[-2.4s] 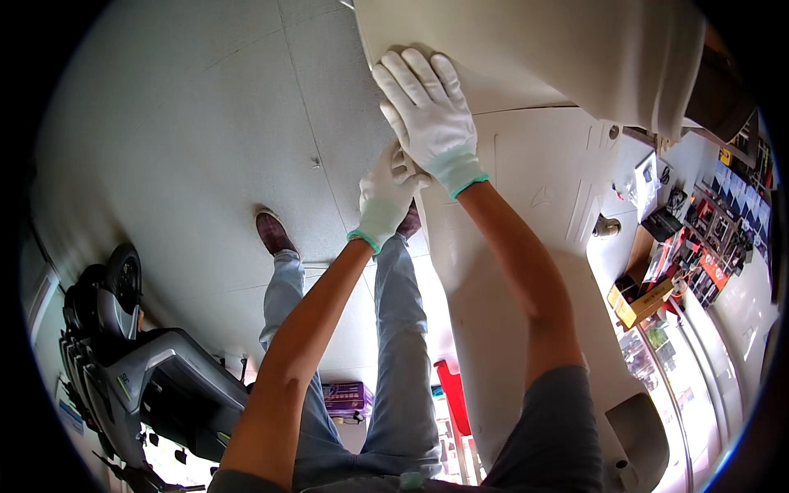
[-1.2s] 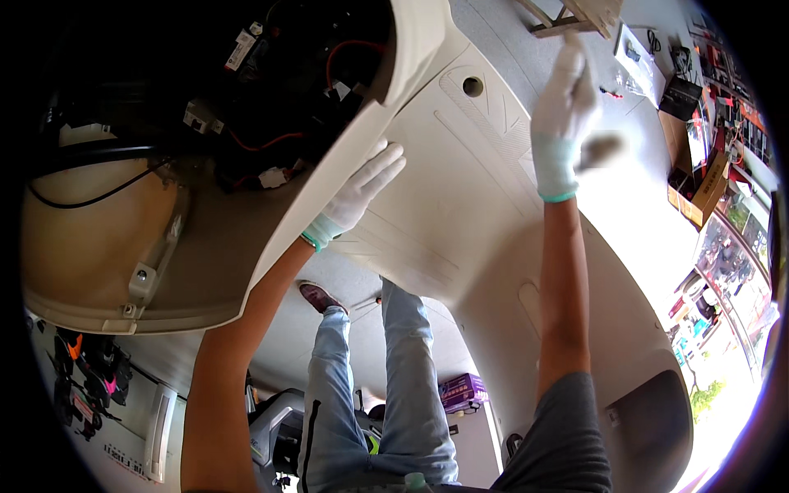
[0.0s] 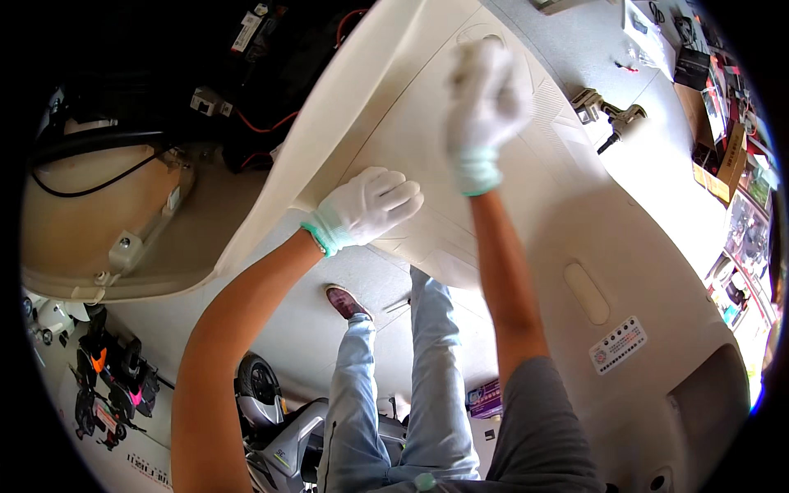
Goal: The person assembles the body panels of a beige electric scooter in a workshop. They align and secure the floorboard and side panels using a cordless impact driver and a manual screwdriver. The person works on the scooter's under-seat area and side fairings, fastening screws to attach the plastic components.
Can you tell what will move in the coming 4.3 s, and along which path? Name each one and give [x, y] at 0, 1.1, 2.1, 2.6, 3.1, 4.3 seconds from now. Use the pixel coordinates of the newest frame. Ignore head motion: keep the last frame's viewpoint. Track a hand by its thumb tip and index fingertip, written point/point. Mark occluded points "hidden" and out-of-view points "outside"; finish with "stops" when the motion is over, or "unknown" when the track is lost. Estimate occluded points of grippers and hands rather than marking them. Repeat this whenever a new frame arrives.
small metal screw: hidden hidden [363, 220] [314, 389] hidden hidden
left hand: [396, 211]/[410, 196] [333, 204]/[329, 178] [330, 341]/[332, 333] [302, 402]/[301, 391] [146, 415]/[149, 407] unknown
right hand: [482, 49]/[468, 69] [489, 208]/[510, 167] [371, 232]/[367, 228] [300, 394]/[308, 395] [157, 423]/[173, 418] unknown

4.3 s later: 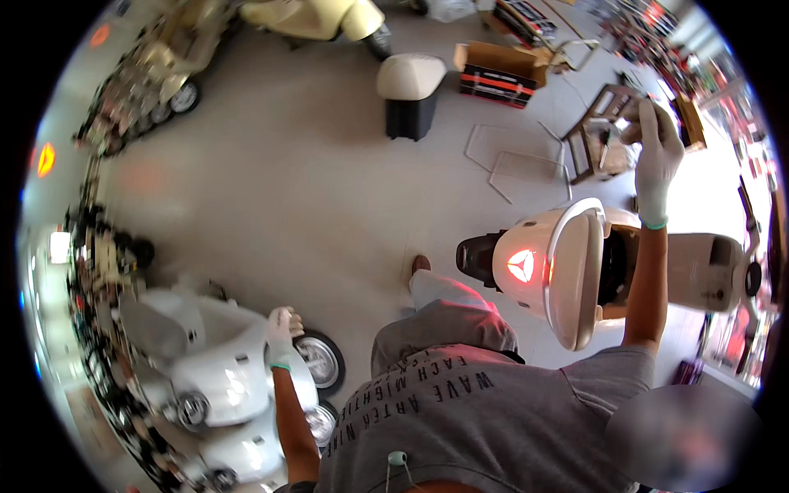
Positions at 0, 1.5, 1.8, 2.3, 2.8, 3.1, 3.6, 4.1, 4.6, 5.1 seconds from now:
cordless impact driver: [651, 199] [651, 199] [651, 199] [651, 199] [651, 199] [651, 199] [644, 190] [674, 127] [668, 96] [685, 131]
left hand: [284, 312]/[292, 313] [493, 52]/[489, 55] [573, 66]/[568, 67] [590, 58]/[586, 62] [636, 94]/[634, 97] [631, 108]/[630, 112] [632, 116]/[631, 120] [632, 122]/[634, 126] [653, 109]/[652, 119] [676, 154]/[673, 157]
right hand: [645, 105]/[636, 103] [701, 195]/[697, 198] [709, 200]/[703, 203] [717, 184]/[711, 186] [658, 188]/[649, 192] [650, 216]/[637, 220] [643, 202]/[638, 205] [676, 121]/[676, 133] [670, 92]/[675, 102] [667, 129]/[666, 140]

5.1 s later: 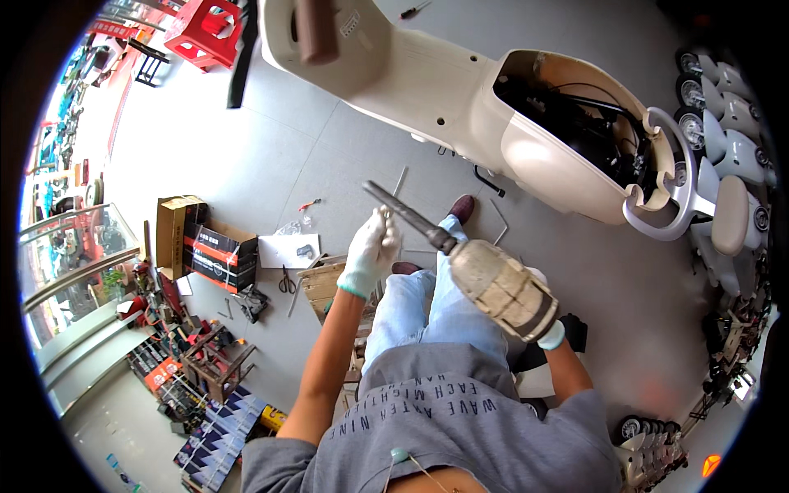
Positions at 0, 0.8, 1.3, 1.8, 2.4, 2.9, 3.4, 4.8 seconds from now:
cordless impact driver: [497, 286] [578, 239] [519, 209] [453, 168] [453, 152] [456, 151] [447, 140] [438, 133]
small metal screw: hidden [504, 148] [470, 145] [436, 140] [440, 135] hidden hidden hidden
left hand: [375, 214]/[389, 213] [501, 138]/[507, 150] [468, 140]/[474, 147] [432, 135]/[438, 144] [447, 135]/[443, 140] [449, 136]/[444, 143] [442, 131]/[441, 141] [430, 131]/[434, 138]
right hand: [504, 290]/[485, 264] [563, 255]/[550, 242] [504, 232]/[508, 223] [451, 173]/[461, 169] [449, 168]/[459, 159] [451, 171]/[458, 161] [444, 157]/[453, 157] [448, 151]/[457, 150]

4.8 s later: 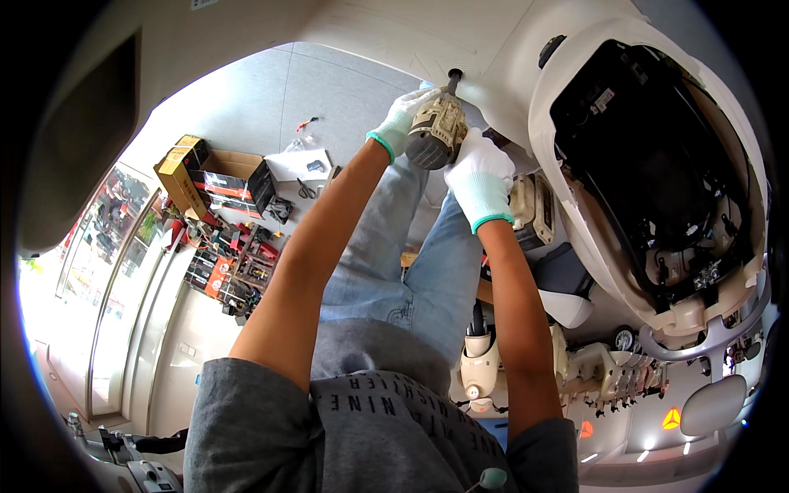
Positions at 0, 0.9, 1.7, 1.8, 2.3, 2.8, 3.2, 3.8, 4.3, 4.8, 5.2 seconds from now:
cordless impact driver: [436, 132] [447, 130] [459, 116] [455, 114] [446, 131] [489, 186] [525, 261] [372, 242] [233, 159] [220, 132] [229, 127]
clear plastic parts bag: [314, 164] [314, 164] [314, 164] [314, 164] [314, 164] [314, 164] [314, 164] [314, 164] [314, 164] [315, 161] [297, 170]
small black rectangular pad: [316, 165] [316, 165] [316, 165] [316, 165] [316, 165] [316, 165] [316, 165] [316, 165] [316, 165] [316, 165] [301, 173]
left hand: [432, 91]/[442, 91] [452, 83]/[451, 92] [452, 77]/[456, 84] [450, 76]/[455, 83] [442, 85]/[448, 91] [481, 114]/[491, 124] [480, 209]/[502, 213] [325, 225]/[340, 215] [320, 200]/[322, 199] [323, 171]/[330, 171] [308, 181]/[314, 176]
right hand: [453, 159]/[471, 147] [435, 153]/[454, 145] [443, 141]/[455, 140] [443, 140]/[455, 141] [449, 159]/[461, 145] [509, 193]/[496, 179] [520, 295]/[524, 279] [386, 257]/[376, 241] [253, 167]/[239, 163] [235, 134]/[230, 132] [243, 130]/[237, 127]

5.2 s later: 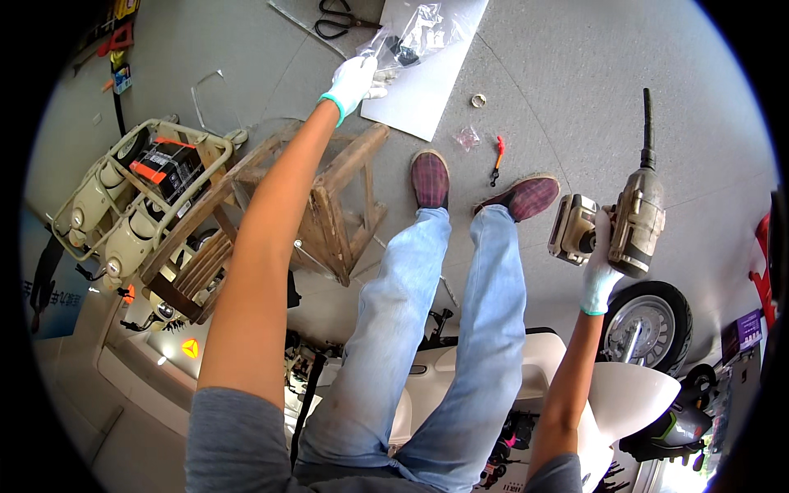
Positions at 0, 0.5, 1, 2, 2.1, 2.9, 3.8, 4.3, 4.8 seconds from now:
cordless impact driver: [636, 222] [634, 212] [634, 207] [620, 212] [620, 212] [594, 240] [412, 435] [369, 402] [357, 386]
clear plastic parts bag: [413, 37] [413, 80] [402, 115] [424, 163] [425, 163] [434, 149] [407, 175] stops
small black rectangular pad: [402, 51] [428, 84] [413, 86] [411, 73] [411, 73] [411, 73] [411, 73] [411, 73] hidden
left hand: [374, 60]/[380, 66] [386, 107]/[390, 116] [389, 157]/[393, 162] [410, 114]/[406, 106] [411, 114]/[406, 107] [418, 144]/[421, 135] [390, 436]/[389, 407] [351, 399]/[378, 387] [347, 385]/[368, 379]
right hand: [604, 215]/[622, 206] [602, 211]/[621, 201] [602, 206]/[621, 193] [591, 214]/[607, 200] [591, 215]/[607, 199] [578, 249]/[593, 227] [439, 426]/[399, 397] [173, 278]/[162, 276] [327, 204]/[326, 208]

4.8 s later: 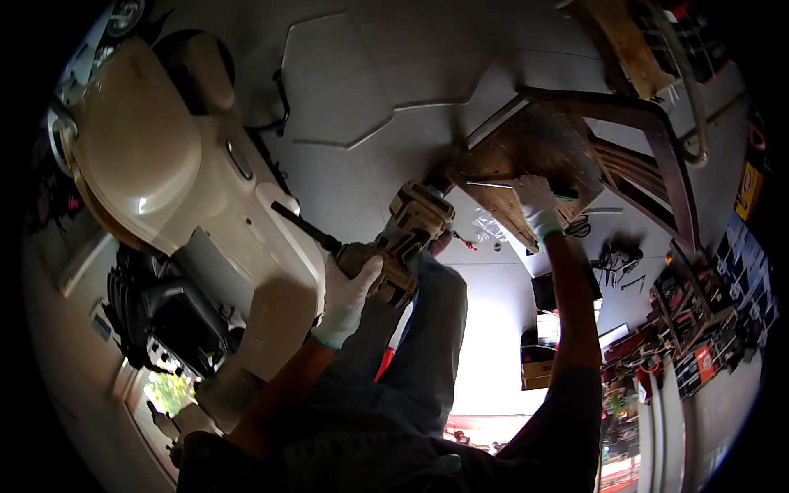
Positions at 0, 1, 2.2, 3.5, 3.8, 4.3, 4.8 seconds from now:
cordless impact driver: [376, 269] [389, 333] [166, 319] [181, 279] [184, 280] [198, 288] [200, 305]
small metal screw: hidden hidden hidden [209, 299] [238, 281] [268, 259] [265, 266]
left hand: [375, 259]/[361, 251] [392, 361]/[357, 304] [144, 318]/[168, 305] [215, 305]/[215, 296] [239, 280]/[246, 279] [271, 257]/[275, 259] [266, 278]/[274, 285]
right hand: [518, 193]/[515, 184] [379, 277]/[378, 262] [164, 279]/[171, 299] [176, 263]/[189, 288] [178, 263]/[190, 287] [194, 276]/[207, 291] [197, 316]/[211, 292]

